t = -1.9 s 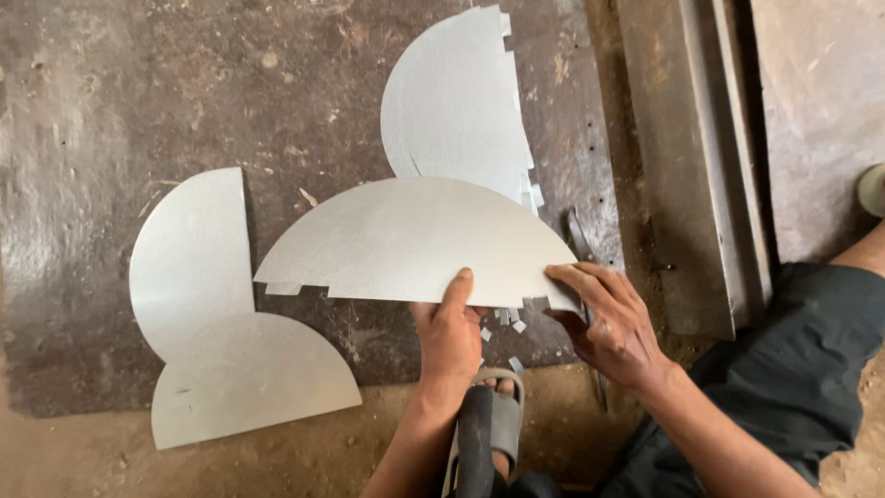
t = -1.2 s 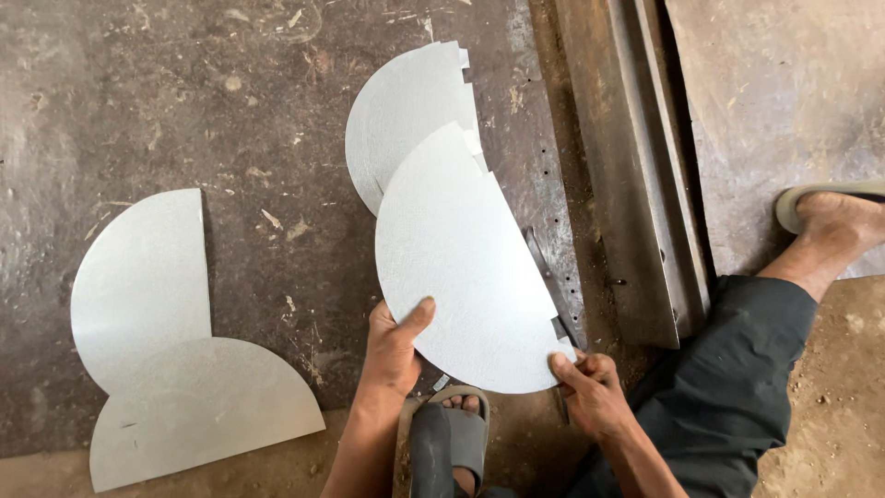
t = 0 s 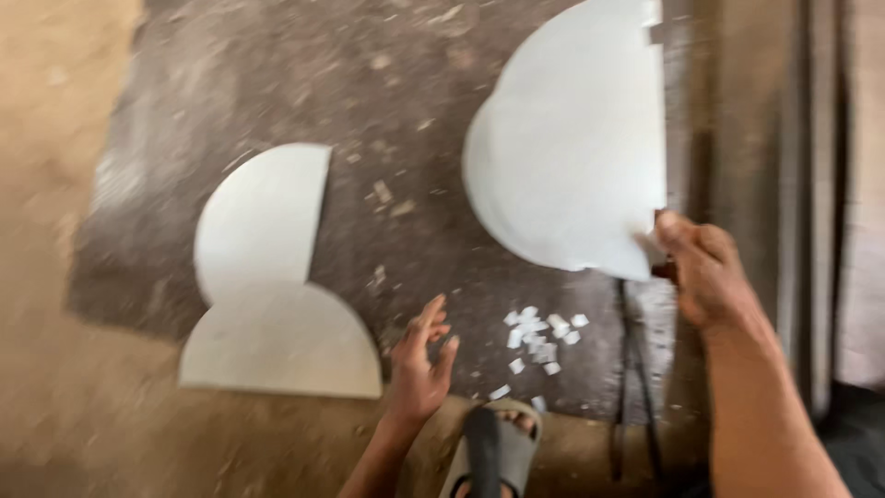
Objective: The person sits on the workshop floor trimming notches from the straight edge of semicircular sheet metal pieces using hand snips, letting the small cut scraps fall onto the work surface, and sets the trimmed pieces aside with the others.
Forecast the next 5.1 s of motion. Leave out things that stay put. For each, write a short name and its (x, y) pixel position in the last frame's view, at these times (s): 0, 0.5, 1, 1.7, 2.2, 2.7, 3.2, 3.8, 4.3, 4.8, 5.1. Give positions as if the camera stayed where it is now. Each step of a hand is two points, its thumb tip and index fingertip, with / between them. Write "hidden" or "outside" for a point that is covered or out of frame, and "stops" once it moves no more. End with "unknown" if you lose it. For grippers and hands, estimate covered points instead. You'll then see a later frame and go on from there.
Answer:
notched semicircular metal sheet: (581, 145) (555, 139) stops
semicircular metal sheet with scuff mark: (283, 343) (283, 343) (283, 345) (437, 266) (474, 242) (473, 205) (466, 194) (471, 196) (452, 187) (448, 197) (439, 201)
long metal hand snips: (633, 353) (633, 353) (633, 353) (629, 374) (641, 367) (607, 348) (608, 326) (608, 331) (600, 334) (601, 324) (589, 333)
left hand: (453, 338)/(437, 300) (325, 361)/(295, 335) (320, 383)/(298, 385) (454, 305)/(460, 285) (538, 290)/(540, 268) (569, 255)/(573, 234) (566, 252)/(575, 233) (569, 250)/(577, 231) (560, 245)/(571, 224) (554, 253)/(564, 233) (514, 218)/(508, 200)
right hand: (659, 224)/(660, 236) (578, 388)/(567, 389) (626, 386)/(645, 372) (614, 403)/(638, 414) (613, 418)/(609, 412) (594, 423)/(580, 402) (593, 394)/(574, 373) (586, 397)/(578, 404) (588, 411)/(568, 386) (580, 393)/(572, 401) (594, 414)/(572, 390)

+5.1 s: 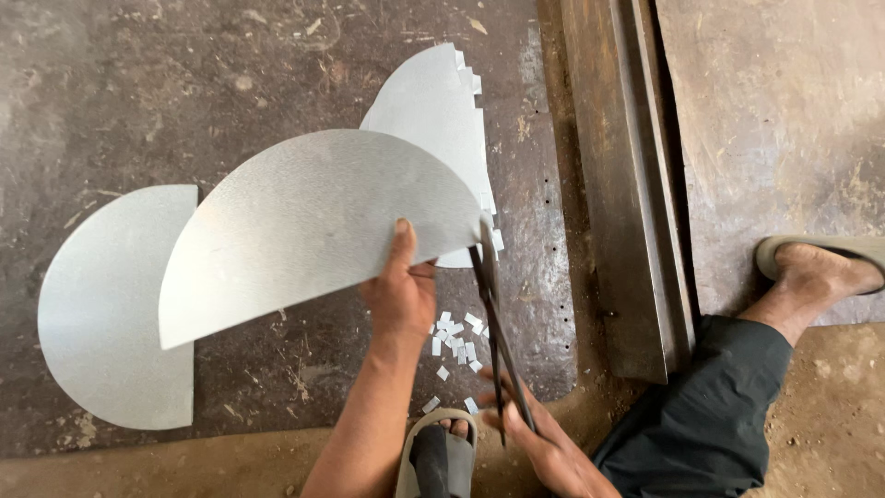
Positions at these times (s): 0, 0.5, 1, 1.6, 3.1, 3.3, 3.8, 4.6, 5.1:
semicircular metal sheet with scuff mark: (315, 224) (430, 112) (456, 148) (461, 150) (365, 216) (378, 216) (389, 213) (392, 215) (360, 214)
long metal hand snips: (495, 325) (495, 348) (485, 349) (485, 348) (519, 352) (506, 350) (507, 341) (506, 340) (502, 349)
left hand: (398, 229)/(391, 212) (404, 183)/(409, 167) (425, 196)/(437, 203) (425, 199)/(435, 196) (432, 259)/(428, 245) (436, 271)/(443, 254) (451, 270)/(456, 255) (450, 263)/(450, 269) (431, 267)/(444, 275)
right hand: (513, 402)/(492, 383) (526, 424)/(518, 399) (507, 423)/(493, 399) (508, 426)/(493, 395) (539, 482)/(523, 435) (521, 434)/(504, 404) (512, 423)/(497, 382) (502, 418)/(510, 433) (518, 422)/(500, 404)

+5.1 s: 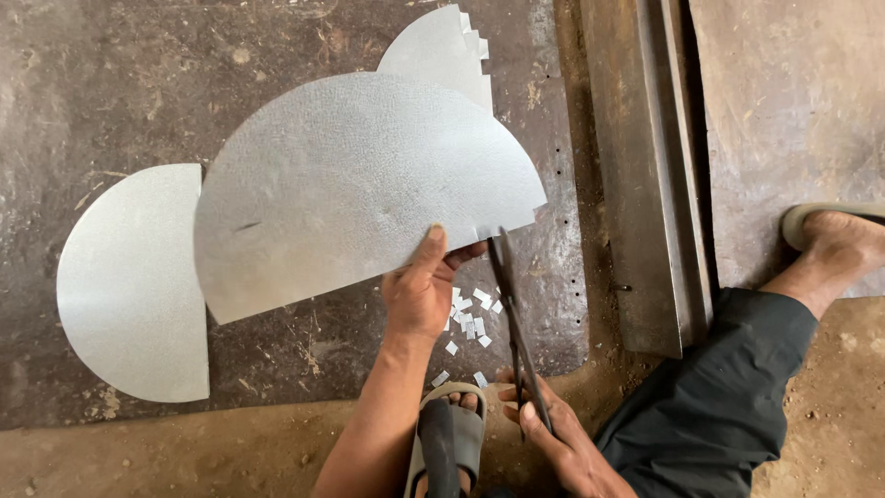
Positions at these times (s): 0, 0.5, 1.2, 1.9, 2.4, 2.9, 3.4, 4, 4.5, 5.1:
semicircular metal sheet with scuff mark: (362, 187) (374, 188) (375, 188) (387, 206) (434, 139) (470, 146) (445, 145) (369, 185) (365, 218) (382, 238)
long metal hand snips: (512, 322) (522, 314) (524, 313) (510, 320) (511, 357) (508, 366) (503, 361) (500, 351) (551, 311) (550, 359)
left hand: (437, 240)/(450, 249) (434, 245)/(459, 237) (438, 247)/(462, 237) (366, 248)/(395, 249) (410, 183)/(385, 142) (436, 188)/(422, 166) (434, 198)/(420, 207) (376, 216)/(348, 222) (413, 255)/(413, 232) (443, 280)/(447, 272)
right hand: (527, 395)/(510, 377) (525, 394)/(509, 364) (522, 390)/(522, 392) (513, 402)/(510, 391) (545, 436)/(533, 415) (543, 443)/(536, 432) (537, 435)/(529, 425) (530, 425)/(532, 386) (547, 333)/(564, 315) (497, 280)/(499, 285)

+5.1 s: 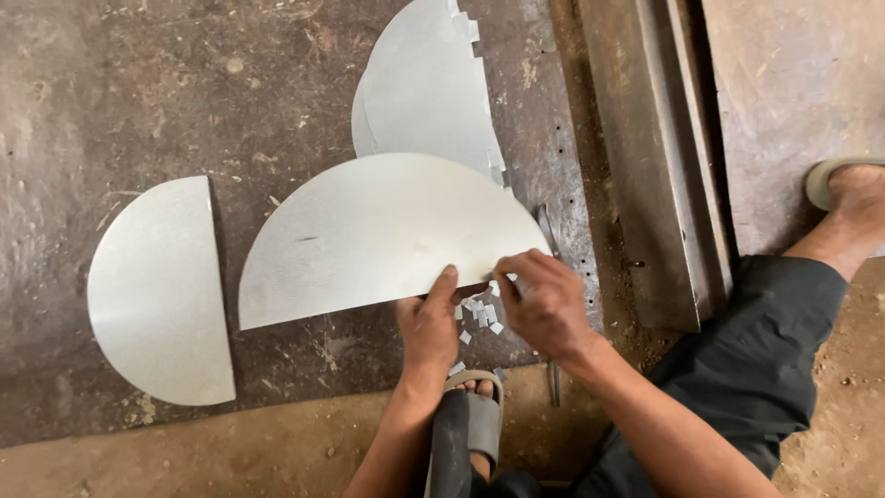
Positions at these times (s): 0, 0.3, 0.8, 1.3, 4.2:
semicircular metal sheet with scuff mark: (384, 232) (379, 249) (401, 255) (404, 263) (384, 231)
left hand: (449, 269)/(453, 261) (428, 266)/(427, 250) (424, 269)/(431, 261) (431, 281)/(439, 280) (437, 256)/(439, 236)
right hand: (502, 265)/(504, 270) (516, 287)/(520, 286) (511, 265)/(551, 299) (512, 257)/(544, 293) unknown

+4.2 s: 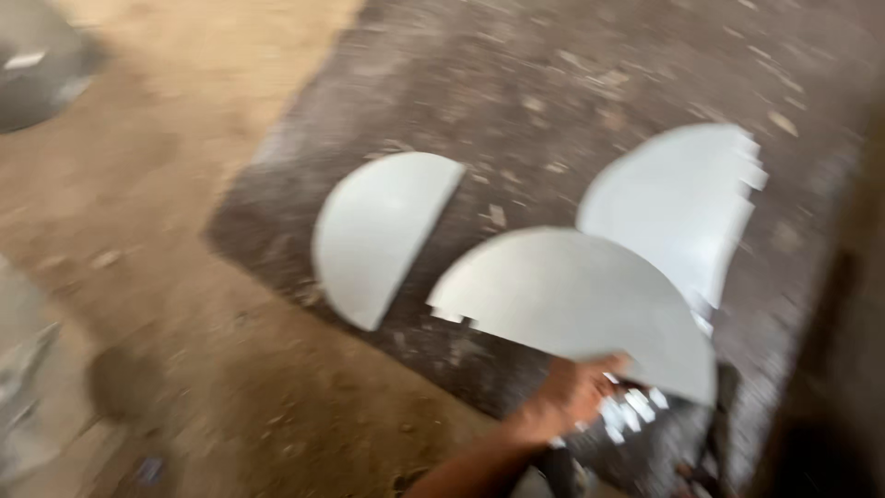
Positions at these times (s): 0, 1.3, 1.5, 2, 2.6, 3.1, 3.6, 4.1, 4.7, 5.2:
semicircular metal sheet with scuff mark: (581, 304) (588, 275) (588, 273) (594, 272) (649, 180) (725, 259) (734, 270) (717, 269) (624, 223) (595, 249)
long metal hand snips: (719, 429) (710, 445) (708, 445) (709, 445) (684, 466) (656, 457) (654, 458) (655, 453) (655, 480) (695, 463)
left hand: (622, 358)/(626, 340) (656, 346)/(673, 333) (655, 345)/(674, 333) (660, 346)/(678, 328) (635, 256)/(637, 264) (668, 286)/(669, 305) (674, 291)/(661, 313) (669, 291)/(663, 310) (618, 294)/(625, 315) (662, 335)/(665, 309)

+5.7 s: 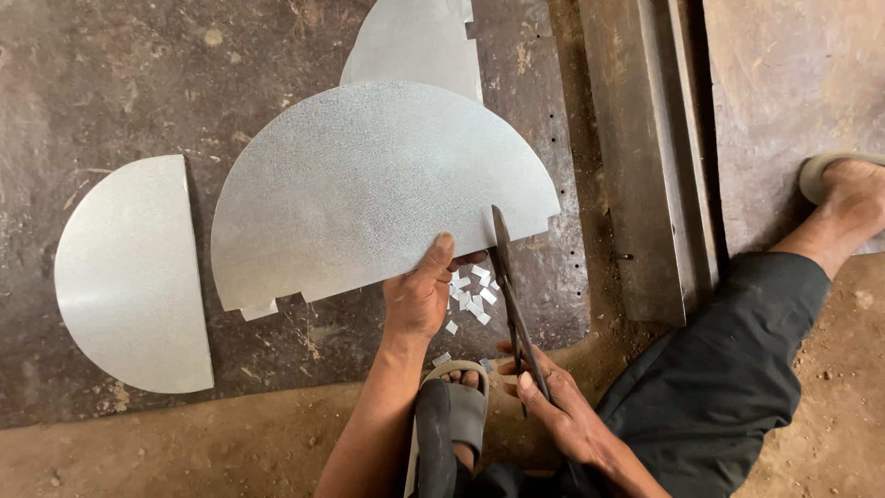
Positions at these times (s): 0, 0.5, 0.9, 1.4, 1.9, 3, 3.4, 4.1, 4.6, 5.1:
semicircular metal sheet with scuff mark: (376, 187) (383, 183) (386, 182) (384, 192) (372, 191) (369, 199) (360, 178) (445, 152) (429, 146) (359, 159)
long metal hand snips: (512, 304) (516, 304) (516, 303) (509, 308) (522, 304) (514, 304) (512, 317) (515, 348) (509, 345) (490, 315)
left hand: (446, 243)/(451, 232) (454, 245)/(457, 240) (454, 247)/(460, 243) (446, 239)/(447, 250) (434, 242)/(463, 236) (414, 240)/(420, 232) (376, 213)/(376, 195) (425, 207)/(408, 163) (423, 204)/(408, 165) (401, 203)/(368, 187)
right hand: (519, 372)/(502, 350) (520, 371)/(504, 341) (513, 371)/(526, 386) (520, 376)/(504, 356) (527, 369)/(512, 355) (520, 375)/(500, 365) (531, 397)/(533, 398) (549, 414)/(551, 392) (544, 407)/(571, 413) (522, 373)/(533, 363)

